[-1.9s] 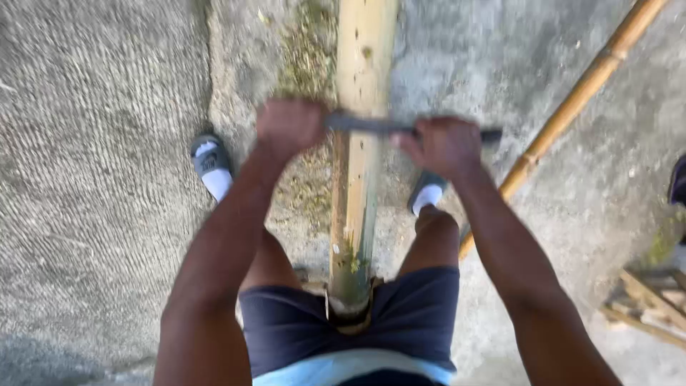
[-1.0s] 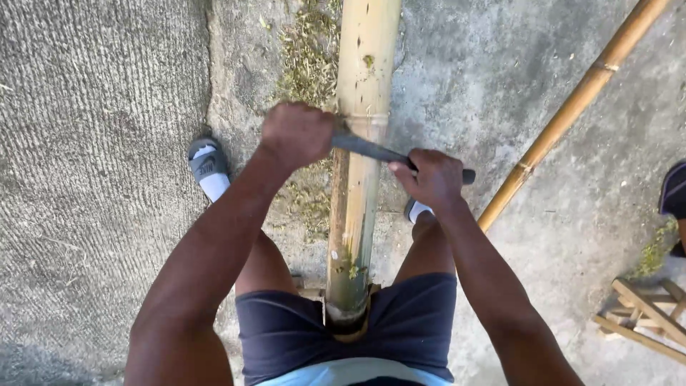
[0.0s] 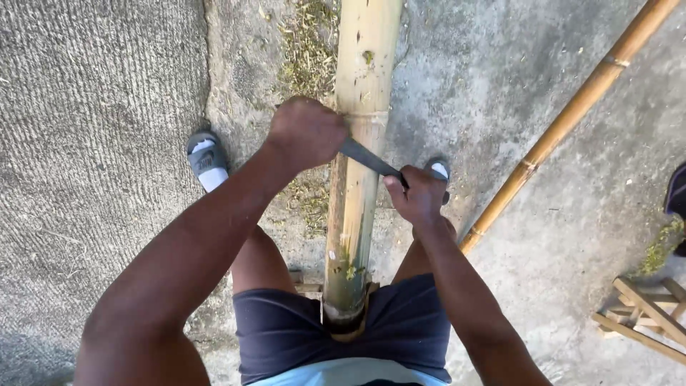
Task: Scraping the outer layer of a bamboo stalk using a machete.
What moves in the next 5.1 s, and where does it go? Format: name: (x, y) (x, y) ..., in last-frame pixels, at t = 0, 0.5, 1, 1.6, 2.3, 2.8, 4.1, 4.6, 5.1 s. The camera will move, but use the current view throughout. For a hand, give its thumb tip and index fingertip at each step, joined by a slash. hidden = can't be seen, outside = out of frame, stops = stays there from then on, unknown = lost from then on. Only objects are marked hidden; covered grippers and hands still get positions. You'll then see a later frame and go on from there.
dark steel machete: (367, 158) (366, 135) (384, 24) (393, 195) (396, 179) (399, 119) (400, 122) (401, 142) (388, 47)
right hand: (388, 164)/(403, 172) (385, 154)/(394, 167) (401, 46)/(432, 40) (392, 204)/(424, 188) (398, 180)/(433, 155) (399, 141)/(435, 115) (401, 138)/(448, 114) (400, 139)/(442, 113) (396, 56)/(431, 57)

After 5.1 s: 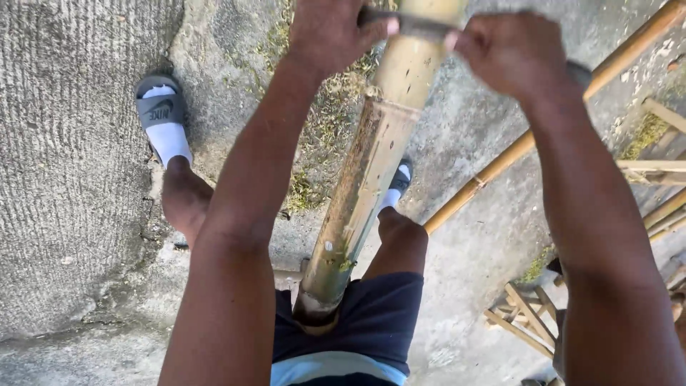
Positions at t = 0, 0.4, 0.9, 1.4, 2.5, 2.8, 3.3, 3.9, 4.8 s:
dark steel machete: (439, 32) (430, 86) (422, 96) (421, 104) (410, 104) (378, 194) (408, 140) (383, 226) (421, 137)
left hand: (399, 37)/(370, 9) (389, 93)/(357, 80) (390, 105)/(361, 82) (387, 107)/(364, 78) (384, 112)/(362, 87) (360, 193)/(337, 178) (369, 135)/(339, 119) (356, 221)/(336, 207) (381, 130)/(349, 120)
right hand: (448, 45)/(475, 56) (433, 112)/(455, 121) (426, 116)/(455, 122) (422, 118)/(448, 126) (413, 123)/(433, 137) (386, 204)/(404, 210) (410, 153)/(436, 155) (396, 237)/(409, 233) (424, 156)/(449, 164)

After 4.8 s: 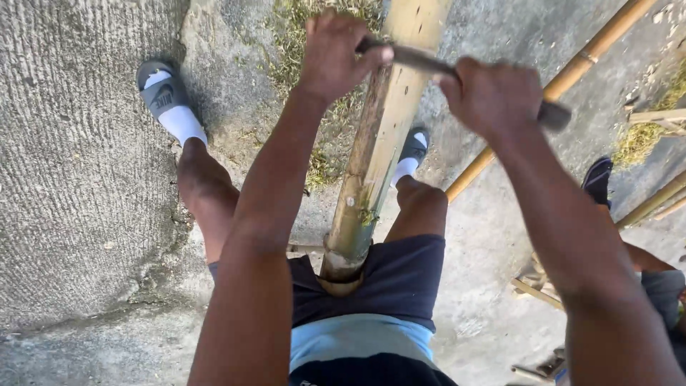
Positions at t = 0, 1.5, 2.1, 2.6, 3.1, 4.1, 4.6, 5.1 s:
dark steel machete: (434, 66) (406, 97) (401, 101) (375, 224) (363, 189) (376, 116) (367, 163) (370, 133)
left hand: (392, 63)/(358, 59) (370, 99)/(336, 86) (375, 100)/(346, 85) (350, 216)/(327, 203) (345, 197)/(318, 194) (365, 124)/(338, 117) (349, 167)/(325, 164) (358, 144)/(333, 136)
right hand: (439, 87)/(466, 95) (409, 120)/(434, 130) (408, 125)/(433, 136) (388, 222)/(406, 228) (376, 200)/(392, 206) (389, 129)/(409, 140) (379, 165)/(400, 172) (383, 144)/(405, 149)

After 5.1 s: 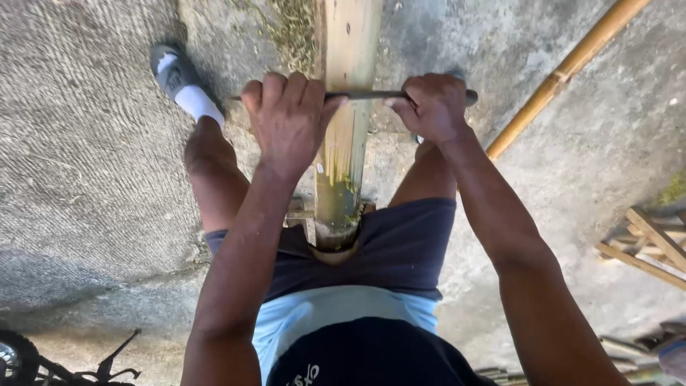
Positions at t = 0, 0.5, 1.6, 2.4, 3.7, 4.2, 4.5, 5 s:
dark steel machete: (362, 95) (371, 121) (362, 105) (379, 74) (415, 167) (437, 51) (447, 48) (442, 72)
left hand: (344, 109)/(317, 104) (349, 127)/(325, 129) (347, 109)/(315, 105) (369, 79)/(338, 65) (352, 153)/(344, 162) (355, 63)/(352, 67) (360, 61)/(358, 70) (362, 86)/(361, 86)
right hand: (383, 105)/(411, 108) (391, 123)/(416, 130) (385, 113)/(409, 120) (404, 88)/(431, 99) (471, 159)/(482, 167) (505, 7)/(536, 12) (509, 8)/(533, 9) (499, 13)/(532, 14)

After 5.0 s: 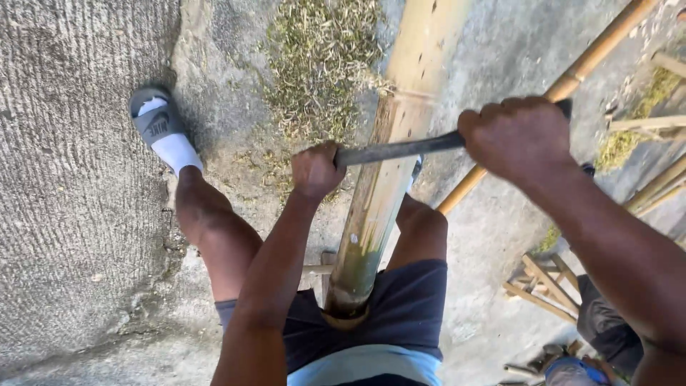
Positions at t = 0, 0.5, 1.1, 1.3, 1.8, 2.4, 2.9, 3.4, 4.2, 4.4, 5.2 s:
dark steel machete: (420, 147) (430, 91) (426, 89) (425, 68) (422, 72) (426, 115) (416, 81) (414, 66) (407, 52) (413, 79) (407, 155)
left hand: (339, 144)/(337, 144) (343, 116)/(338, 118) (342, 110)/(340, 107) (338, 98)/(337, 102) (336, 100)/(336, 100) (343, 108)/(340, 113) (346, 112)/(343, 111) (345, 112)/(341, 110) (337, 120)/(337, 129) (333, 102)/(331, 109) (330, 157)/(324, 162)
right hand: (476, 116)/(499, 121) (482, 89)/(504, 88) (493, 80)/(503, 76) (495, 68)/(505, 67) (489, 73)/(500, 76) (494, 81)/(508, 93) (480, 55)/(487, 63) (483, 56)/(485, 61) (476, 58)/(482, 56) (480, 70)/(488, 77) (461, 127)/(480, 142)

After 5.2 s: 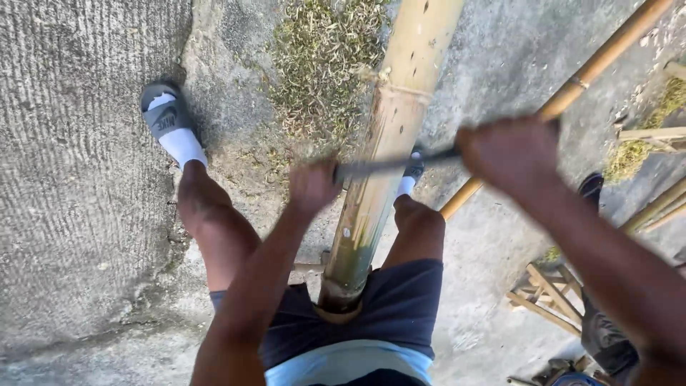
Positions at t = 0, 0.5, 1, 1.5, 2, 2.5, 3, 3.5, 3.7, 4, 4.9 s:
dark steel machete: (414, 162) (411, 139) (417, 98) (412, 113) (419, 81) (409, 108) (397, 145) (380, 125) (358, 228) (373, 180) (386, 108)
left hand: (337, 162)/(331, 167) (335, 148)/(332, 146) (330, 111)/(330, 117) (326, 117)/(323, 126) (323, 82)/(321, 91) (313, 93)/(309, 108) (312, 119)/(303, 134) (300, 100)/(295, 112) (298, 207)/(291, 220) (310, 152)/(302, 166) (317, 78)/(313, 88)
right hand: (468, 136)/(487, 151) (469, 118)/(486, 131) (476, 89)/(495, 90) (470, 102)/(494, 115) (478, 74)/(498, 85) (474, 101)/(490, 114) (454, 131)/(469, 144) (435, 129)/(444, 135) (402, 217)/(408, 218) (416, 183)/(422, 183) (433, 117)/(439, 120)

